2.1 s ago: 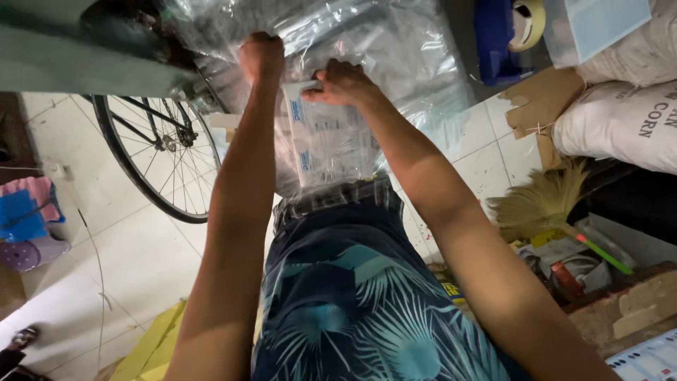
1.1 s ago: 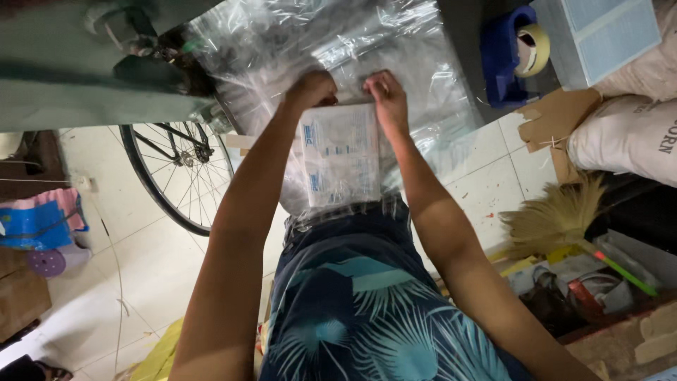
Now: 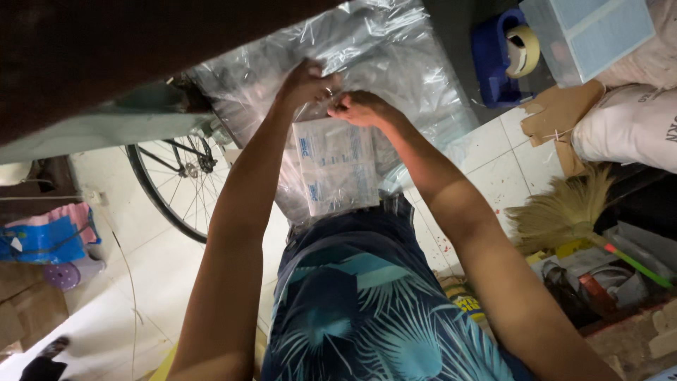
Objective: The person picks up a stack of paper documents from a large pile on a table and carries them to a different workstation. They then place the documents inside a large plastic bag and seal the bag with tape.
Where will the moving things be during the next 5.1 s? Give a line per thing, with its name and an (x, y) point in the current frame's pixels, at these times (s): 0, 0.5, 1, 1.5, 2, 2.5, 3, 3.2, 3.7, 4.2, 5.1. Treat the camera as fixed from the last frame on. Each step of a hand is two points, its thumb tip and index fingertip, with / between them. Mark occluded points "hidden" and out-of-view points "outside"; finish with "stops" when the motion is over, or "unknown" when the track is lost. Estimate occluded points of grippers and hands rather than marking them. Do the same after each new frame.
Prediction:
plastic-wrapped bundle of forms: (336, 161) (337, 166) (335, 168) (334, 159) (334, 158) (332, 160) (334, 169) (329, 175) (334, 166) (332, 155) (418, 115)
left hand: (332, 76)/(325, 68) (330, 135)/(321, 102) (324, 130)/(322, 109) (324, 133)/(324, 111) (322, 133)/(318, 113) (323, 132)/(325, 110) (325, 138)/(319, 103) (322, 139)/(322, 116) (336, 156)/(333, 134) (343, 195)/(355, 172) (452, 119)/(411, 73)
right hand: (339, 113)/(340, 114) (328, 125)/(327, 105) (326, 138)/(328, 142) (513, 97)/(535, 85) (525, 63)/(512, 78) (494, 118)/(497, 121) (334, 132)/(346, 97) (326, 134)/(353, 105) (383, 182)/(405, 163) (366, 198)/(373, 184) (445, 178)/(457, 143)

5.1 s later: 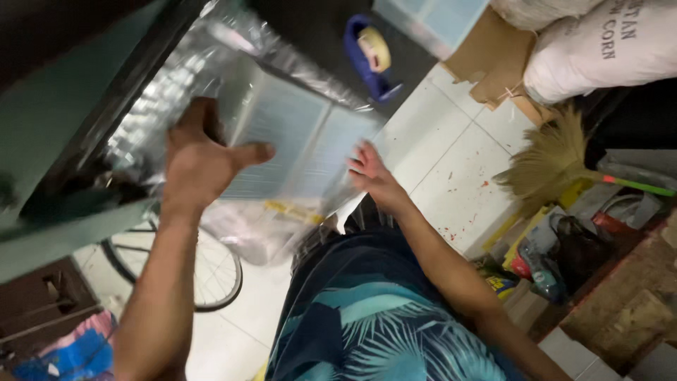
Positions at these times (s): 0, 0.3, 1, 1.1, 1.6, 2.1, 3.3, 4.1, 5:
plastic-wrapped bundle of forms: (291, 143) (452, 21) outside outside (449, 2) outside (442, 1) outside outside
large clear plastic sheet: (217, 122) (217, 122) (217, 122) (217, 122) (217, 122) (217, 122) (217, 122) (238, 144) (262, 142)
left hand: (276, 146)/(240, 120) outside outside outside outside outside outside (261, 213)/(245, 223) (243, 227)/(234, 230)
right hand: (359, 183)/(364, 147) (488, 54)/(488, 46) outside/(469, 5) (481, 1)/(468, 11) (476, 30)/(477, 38) (482, 15)/(474, 22) (489, 17)/(479, 2) (405, 154)/(398, 140) (334, 94)/(336, 74)

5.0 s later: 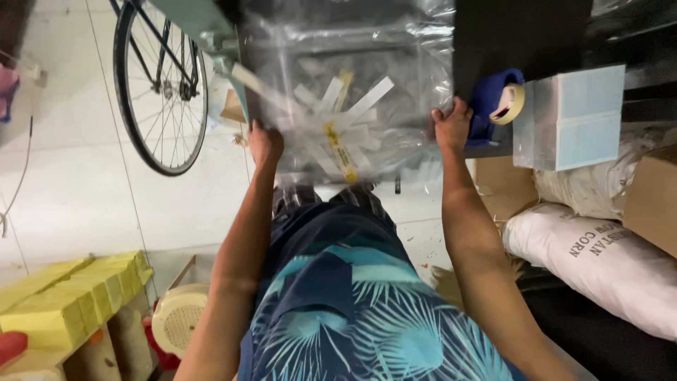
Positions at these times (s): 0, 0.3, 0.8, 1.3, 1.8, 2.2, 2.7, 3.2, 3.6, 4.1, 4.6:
white paper strip: (370, 97) (370, 97) (370, 97) (370, 97) (370, 97) (370, 97) (366, 102) (336, 109) (202, 168) hidden hidden
left hand: (273, 130)/(263, 124) (283, 126)/(269, 118) (266, 113)/(266, 118) (297, 115)/(281, 119) (316, 135)/(313, 138) (276, 157)/(254, 142) (349, 112)/(347, 103) (304, 126)/(306, 124) (188, 189)/(181, 192) (240, 158)/(224, 153) (282, 146)/(263, 134)
right hand: (439, 108)/(456, 97) (414, 103)/(440, 87) (359, 138)/(354, 119) (365, 126)/(357, 114) (319, 187)/(328, 134) (421, 96)/(415, 89) (390, 106)/(380, 97) (404, 134)/(393, 116) (347, 170)/(336, 156) (348, 175)/(349, 138) (371, 159)/(373, 136)

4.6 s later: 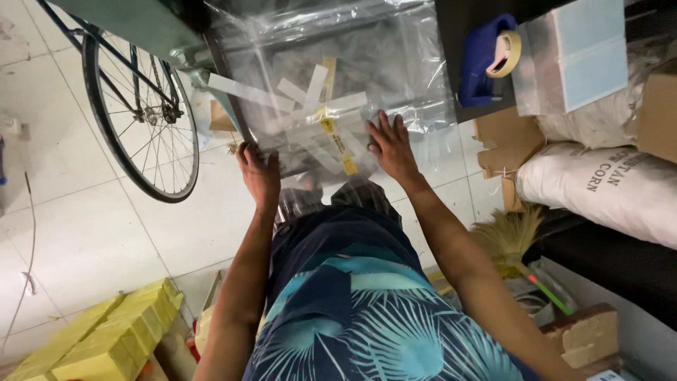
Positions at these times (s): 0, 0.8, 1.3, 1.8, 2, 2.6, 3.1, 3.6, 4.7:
large clear plastic sheet: (338, 85) (342, 85) (325, 66) stops
left hand: (277, 154)/(255, 146) (293, 154)/(268, 141) (316, 152)/(297, 136) (455, 279)/(461, 264) (482, 345)/(483, 331) outside outside outside outside
right hand: (368, 147)/(365, 123) (356, 163)/(360, 120) (404, 225)/(424, 201) (438, 320)/(454, 326) (436, 376)/outside outside outside outside outside

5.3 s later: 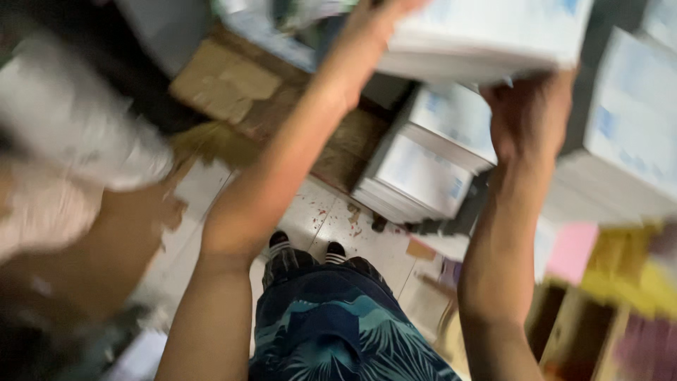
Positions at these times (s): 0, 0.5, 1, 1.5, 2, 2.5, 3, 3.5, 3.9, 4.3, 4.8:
thick stack of white printed forms: (487, 26) (209, 320) outside outside outside outside outside outside outside outside outside
stack of printed forms with pink edges: (465, 66) hidden hidden hidden hidden hidden hidden hidden outside stops
left hand: (421, 3)/(401, 3) outside/(186, 367) outside outside outside outside outside outside outside outside outside
right hand: (554, 48)/(533, 66) (247, 249)/(232, 244) outside outside outside outside outside outside outside outside outside

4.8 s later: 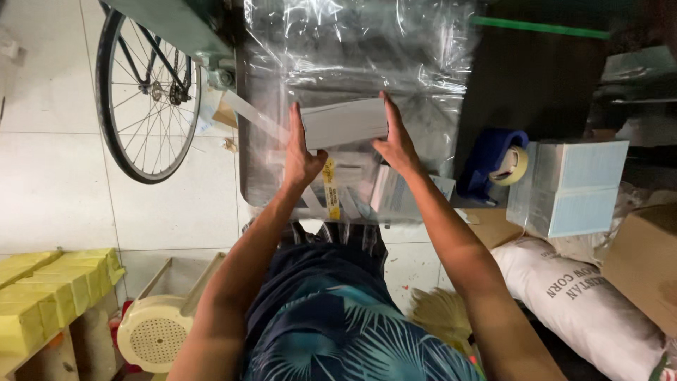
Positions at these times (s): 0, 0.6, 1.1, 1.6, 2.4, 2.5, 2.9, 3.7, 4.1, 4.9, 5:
thick stack of white printed forms: (344, 123) (338, 116) (343, 129) (339, 125) (312, 168) (312, 166) (327, 142) (328, 132) (330, 129) stops
left hand: (320, 151)/(293, 104) (322, 151)/(298, 106) (321, 152)/(302, 107) (313, 153)/(287, 104) (308, 168)/(288, 148) (309, 167)/(291, 141) (317, 163)/(306, 114) (314, 152)/(299, 105) (313, 150)/(301, 102) (327, 121)/(311, 113) (324, 123)/(308, 119)
right hand: (378, 142)/(385, 91) (357, 141)/(344, 93) (345, 148)/(334, 105) (339, 149)/(331, 104) (305, 165)/(331, 152) (312, 168)/(336, 145) (332, 160)/(351, 122) (333, 159)/(355, 118) (334, 154)/(359, 118) (322, 113)/(348, 108) (322, 115)/(354, 113)

